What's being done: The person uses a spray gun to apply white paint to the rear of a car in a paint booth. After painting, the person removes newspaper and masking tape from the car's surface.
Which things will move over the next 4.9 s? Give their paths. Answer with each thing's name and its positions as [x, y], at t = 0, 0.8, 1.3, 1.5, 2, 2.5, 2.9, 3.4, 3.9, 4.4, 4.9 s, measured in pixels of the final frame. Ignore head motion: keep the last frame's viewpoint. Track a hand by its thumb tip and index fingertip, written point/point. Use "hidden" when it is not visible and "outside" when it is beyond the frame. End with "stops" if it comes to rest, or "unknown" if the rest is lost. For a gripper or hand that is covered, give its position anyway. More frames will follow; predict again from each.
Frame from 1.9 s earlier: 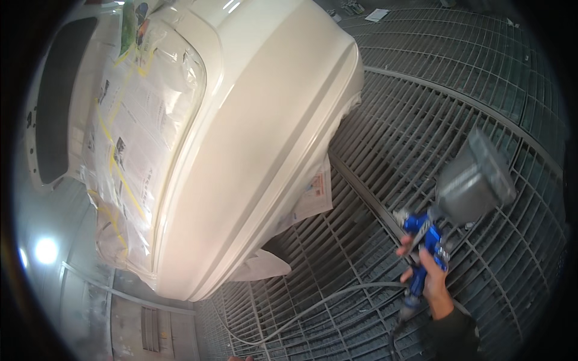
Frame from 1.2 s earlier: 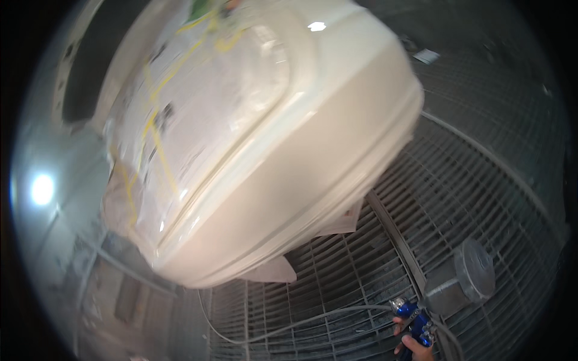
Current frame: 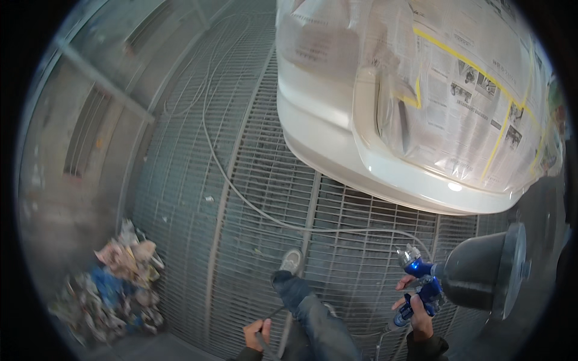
blue spray gun with grey paint cup: [438, 273] [331, 250] [265, 82] [271, 66] [361, 140] [269, 90] [360, 181] [246, 109] [366, 209] [283, 153] [337, 206]
long grey air hose: [289, 227] [228, 148] [205, 131] [201, 125] [206, 136] [208, 142] [214, 150] [215, 151] [223, 164] [219, 164] [226, 178]
left hand: [268, 320]/[262, 331] [173, 153]/[157, 155] [149, 123]/[137, 132] [146, 124]/[134, 132] [151, 139]/[138, 145] [148, 138]/[138, 142] [155, 147]/[144, 151] [159, 145]/[149, 146] [185, 154]/[172, 157] [190, 156]/[178, 158] [209, 169]/[198, 168]
right hand: [412, 295]/[407, 277] [288, 250]/[306, 243] [231, 96]/[258, 95] [241, 83]/[252, 89] [314, 151]/[339, 173] [241, 112]/[274, 103] [324, 189]/[340, 192] [232, 141]/[258, 123] [339, 219]/[336, 224] [264, 172]/[289, 160] [309, 213]/[327, 213]

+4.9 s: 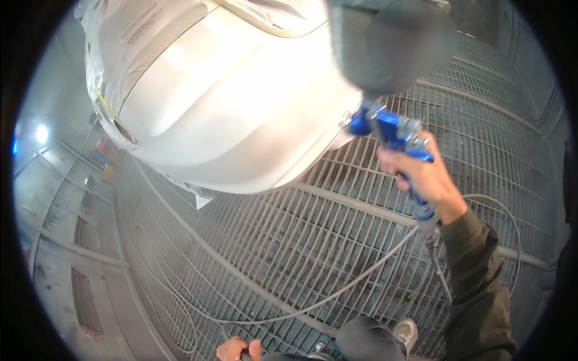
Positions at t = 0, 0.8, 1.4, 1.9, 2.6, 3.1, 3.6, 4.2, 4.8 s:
blue spray gun with grey paint cup: [375, 108] [295, 233] [417, 126] [337, 205] [418, 122] [330, 269] [178, 337] [138, 275] [177, 264]
long grey air hose: [284, 317] [292, 316] [305, 311] [302, 310] [302, 310] [235, 322] [123, 293] [90, 230] [116, 244]
left hand: [257, 338]/[248, 353] [270, 340]/[264, 354] [281, 336]/[277, 349] [289, 337]/[281, 352] [278, 335]/[268, 349] [248, 348]/[235, 358] [110, 354]/[107, 360] [79, 257]/[77, 260] [127, 233]/[122, 229]
right hand: [385, 158]/[385, 137] [323, 258]/[304, 223] [405, 156]/[410, 136] [347, 230]/[337, 204] [410, 140]/[408, 129] [331, 301]/[325, 279] outside/[183, 353] [127, 291]/[133, 286] [167, 267]/[177, 263]

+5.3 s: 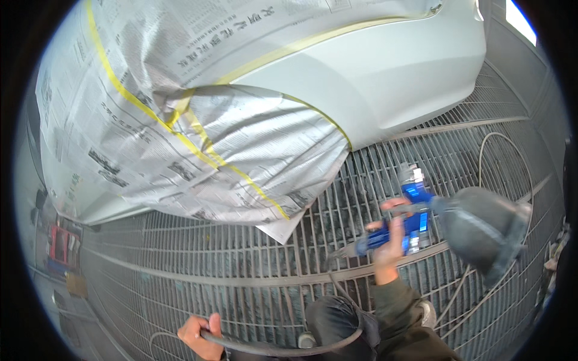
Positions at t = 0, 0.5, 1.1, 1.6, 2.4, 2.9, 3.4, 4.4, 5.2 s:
blue spray gun with grey paint cup: [432, 208] [310, 209] [364, 208] [468, 180] [406, 187] [471, 151] [441, 170] [503, 132] [405, 177]
long grey air hose: [271, 351] [274, 288] [267, 304] [352, 313] [430, 292] [453, 298] [460, 285] [492, 289] outside
left hand: [216, 314]/[206, 333] [194, 320]/[192, 335] [189, 324]/[186, 339] [258, 317]/[239, 333] [372, 310]/[362, 322] [397, 305]/[393, 315] [399, 316]/[387, 329] [416, 307]/[406, 320] [383, 332]/[359, 354]
right hand: [396, 217]/[396, 202] [269, 222]/[268, 218] [336, 214]/[332, 215] [449, 189]/[447, 179] [401, 206]/[398, 204] [461, 163]/[457, 165] [437, 194]/[434, 189] [496, 152]/[493, 151] [423, 206]/[413, 170]

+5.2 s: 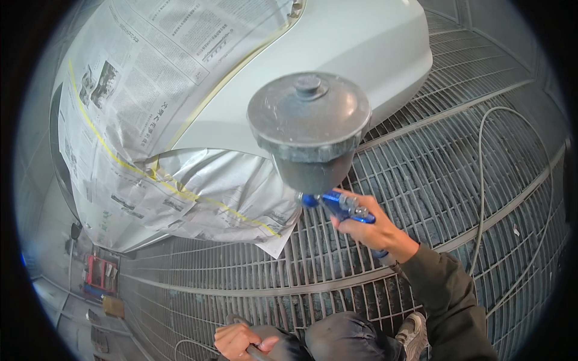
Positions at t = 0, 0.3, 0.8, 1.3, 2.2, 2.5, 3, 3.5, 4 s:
blue spray gun with grey paint cup: [321, 191] [411, 119] [484, 51] [353, 136] [450, 21] outside [210, 118] [172, 109] outside
long grey air hose: [257, 354] [265, 347] [488, 281] [240, 356] [480, 287] [470, 288] [209, 341] [181, 339] [191, 333]
left hand: [276, 333]/[255, 345] [286, 328]/[265, 341] [305, 324]/[284, 339] [259, 341]/[238, 340] [257, 317]/[244, 332] [246, 311]/[231, 323] [211, 306]/[202, 317] [180, 303]/[181, 316] [192, 295]/[190, 316]
right hand: [347, 218]/[333, 183] [427, 162]/[422, 161] [488, 87]/[486, 84] [373, 188]/[360, 143] [480, 70]/[473, 54] [484, 29]/[484, 33] [231, 182]/[237, 173] [166, 162]/[212, 133] [390, 1]/outside

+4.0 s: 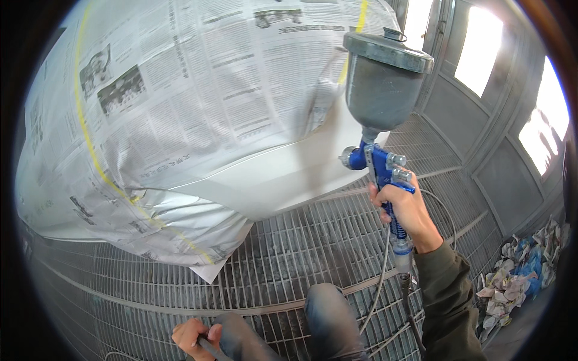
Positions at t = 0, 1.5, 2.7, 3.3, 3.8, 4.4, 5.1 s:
blue spray gun with grey paint cup: [370, 143] [447, 82] [416, 296] [419, 329] outside outside hidden
long grey air hose: [212, 350] [239, 360] [296, 301] [302, 302] [358, 324] [385, 252] [385, 252]
left hand: [216, 321]/[200, 338] [254, 329]/[240, 347] [303, 289]/[292, 291] [284, 297]/[275, 293] [315, 307]/[309, 305] [353, 316]/[345, 324] [347, 330]/[355, 331]
right hand: [380, 192]/[378, 182] [454, 115]/[451, 117] [404, 305]/[408, 303] [409, 332]/[410, 333] outside outside unknown

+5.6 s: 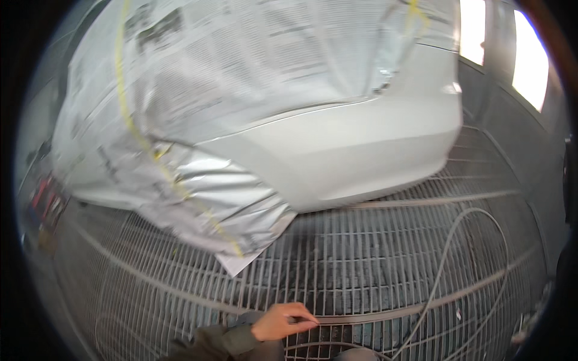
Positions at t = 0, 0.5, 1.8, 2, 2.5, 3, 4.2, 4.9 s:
strip of yellow masking tape: [418, 14] [418, 14] [410, 11] [411, 12] [413, 14] [413, 27] [404, 31] [397, 29]
left hand: [312, 326]/[315, 322] [255, 244]/[253, 236] [419, 25]/[424, 28] [420, 24]/[424, 27] [423, 27]/[424, 27] [415, 24]/[413, 21] [397, 27]/[382, 26] [398, 36]/[387, 41]
right hand: outside [400, 324]/[400, 324] [390, 308]/[387, 308] [390, 309]/[388, 310] [406, 303]/[403, 304] [420, 288]/[418, 289] [412, 45]/[413, 50] [416, 50]/[405, 42]

